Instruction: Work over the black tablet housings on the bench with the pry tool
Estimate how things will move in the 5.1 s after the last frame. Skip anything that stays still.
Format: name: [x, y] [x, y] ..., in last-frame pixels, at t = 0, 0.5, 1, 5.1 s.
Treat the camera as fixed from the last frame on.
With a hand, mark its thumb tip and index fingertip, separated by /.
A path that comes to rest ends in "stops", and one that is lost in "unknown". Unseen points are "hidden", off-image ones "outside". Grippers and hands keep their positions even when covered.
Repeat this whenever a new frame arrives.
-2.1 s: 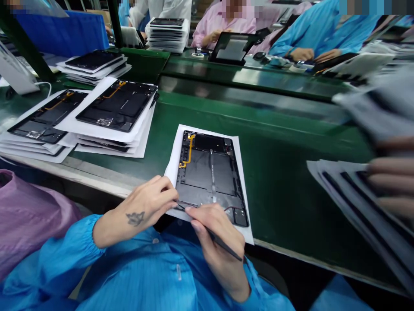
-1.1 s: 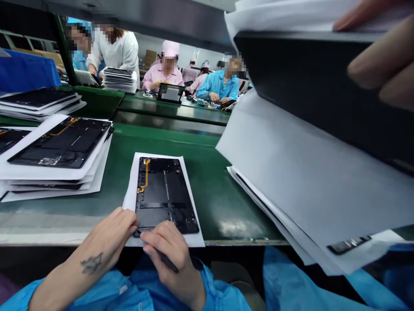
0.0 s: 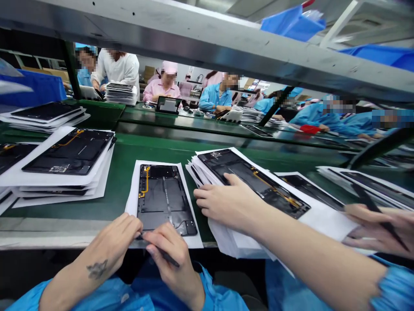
stack of tablet housings and white sheets: [256, 197] [256, 197] [256, 197] [210, 164]
black tablet housing on white sheet: [255, 181] [255, 181] [255, 181] [210, 153]
left hand: [130, 230]/[136, 242] [138, 230]/[142, 236] [139, 233]/[139, 230] [243, 189]/[235, 186]
right hand: [149, 246]/[141, 239] [152, 246]/[143, 239] [146, 245]/[141, 237] [227, 119]/[225, 120]

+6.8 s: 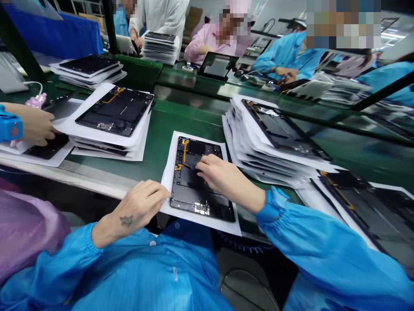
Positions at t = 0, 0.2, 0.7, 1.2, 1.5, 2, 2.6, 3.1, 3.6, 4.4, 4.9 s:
black pry tool: hidden hidden [228, 182] [230, 200] [231, 213] [184, 215] [181, 214] [185, 221] [182, 223] hidden hidden
left hand: [163, 196]/[169, 196] [160, 198]/[169, 198] [171, 199]/[177, 197] [169, 196]/[170, 198] [175, 198]/[172, 203] [171, 197]/[178, 195] [172, 193]/[176, 195] [166, 197]/[173, 196] [157, 202]/[172, 191] [164, 202]/[172, 182] [175, 203]/[180, 176]
right hand: [202, 170]/[203, 174] [203, 171]/[198, 174] [227, 177]/[227, 183] unknown

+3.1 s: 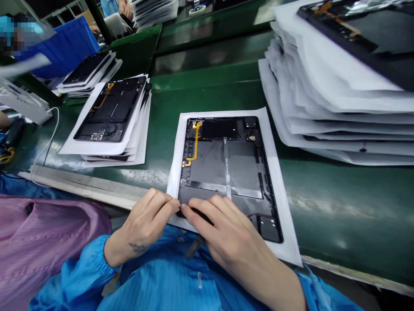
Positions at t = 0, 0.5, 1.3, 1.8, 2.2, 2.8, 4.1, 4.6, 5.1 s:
black pry tool: [195, 246] [190, 248] hidden hidden hidden hidden [222, 280] [240, 289] [217, 224]
left hand: [172, 209]/[181, 207] [162, 216]/[176, 203] [169, 217]/[173, 193] [185, 217]/[185, 182] [186, 215]/[186, 184] [183, 212]/[186, 182] [167, 217]/[180, 207] [170, 218]/[185, 210] [178, 223]/[192, 209]
right hand: [203, 217]/[185, 210] [198, 221]/[184, 207] [200, 224]/[176, 198] [207, 218]/[181, 206] [198, 216]/[181, 208] [181, 218]/[187, 220] [200, 242]/[190, 231] [222, 239]/[205, 231] [194, 211]/[185, 214]

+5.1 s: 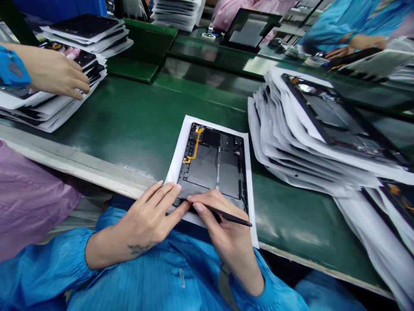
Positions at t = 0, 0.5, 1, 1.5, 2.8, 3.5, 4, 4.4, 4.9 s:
black pry tool: [217, 212] [215, 214] [243, 223] [247, 238] [278, 255] [296, 272] [353, 192] [386, 145] [382, 134]
black tablet housing on white sheet: [214, 170] [214, 170] [214, 170] [214, 170] [214, 170] [208, 148] [126, 114] [134, 113] [134, 113]
black tablet housing on white sheet: [340, 115] [340, 115] [340, 115] [340, 115] [340, 115] [340, 115] [340, 115] [336, 106] [348, 101]
left hand: [174, 210]/[187, 200] [173, 211]/[186, 200] [168, 207]/[181, 203] [184, 211]/[195, 199] [168, 180]/[190, 171] [195, 115]/[187, 118] [116, 69]/[110, 71] [281, 122]/[287, 117] [346, 103]/[326, 116]
right hand: [195, 200]/[187, 202] [193, 202]/[185, 204] [211, 208]/[204, 210] [219, 215]/[209, 217] [238, 225]/[231, 224] [266, 243]/[252, 234] outside [394, 145]/[364, 145] [386, 127]/[373, 132]

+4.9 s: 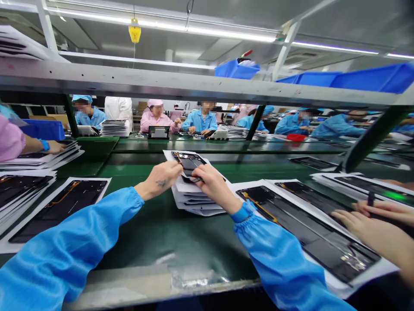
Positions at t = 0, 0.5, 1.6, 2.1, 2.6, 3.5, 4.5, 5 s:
black pry tool: [195, 179] [201, 182] [148, 262] [143, 282] [119, 287] [113, 297] [109, 310] [124, 270]
black tablet housing on white sheet: [191, 165] [186, 164] [132, 230] [129, 228] [129, 228] [137, 231] [140, 233] [140, 233]
left hand: [177, 171]/[176, 176] [174, 160]/[173, 163] [97, 282]/[100, 281] [109, 272]/[105, 283] [102, 261]/[103, 268] [104, 268]/[107, 269] [87, 286]/[101, 268] [95, 295]/[109, 275]
right hand: [194, 176]/[193, 179] [195, 175]/[190, 178] [135, 261]/[128, 260] [130, 268]/[115, 261] [120, 265]/[110, 276] [122, 266]/[110, 277] [120, 276]/[106, 282] [117, 277]/[113, 247]

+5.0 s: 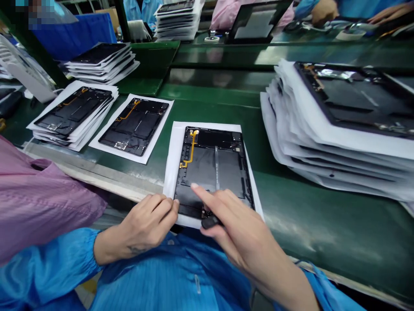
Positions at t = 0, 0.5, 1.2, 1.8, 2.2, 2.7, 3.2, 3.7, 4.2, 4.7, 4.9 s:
black pry tool: [210, 222] [191, 221] [212, 226] [204, 250] [201, 249] [233, 259] [187, 219] [184, 222] [188, 231] [183, 234] [182, 235]
left hand: [170, 215]/[181, 204] [167, 204]/[173, 206] [168, 202]/[173, 212] [167, 200]/[176, 200] [172, 208]/[176, 202] [176, 198]/[175, 204] [171, 192]/[177, 192] [175, 199]/[179, 200] [172, 198]/[174, 201] [165, 203]/[172, 202] [159, 203]/[172, 198]
right hand: [201, 225]/[191, 189] [200, 211]/[188, 212] [214, 213]/[206, 215] [191, 231]/[182, 222] [189, 228]/[181, 217] [212, 227]/[196, 219] [194, 204]/[185, 212] [196, 206]/[184, 216] [189, 211]/[180, 204] [190, 214]/[177, 205] [188, 215]/[176, 204]

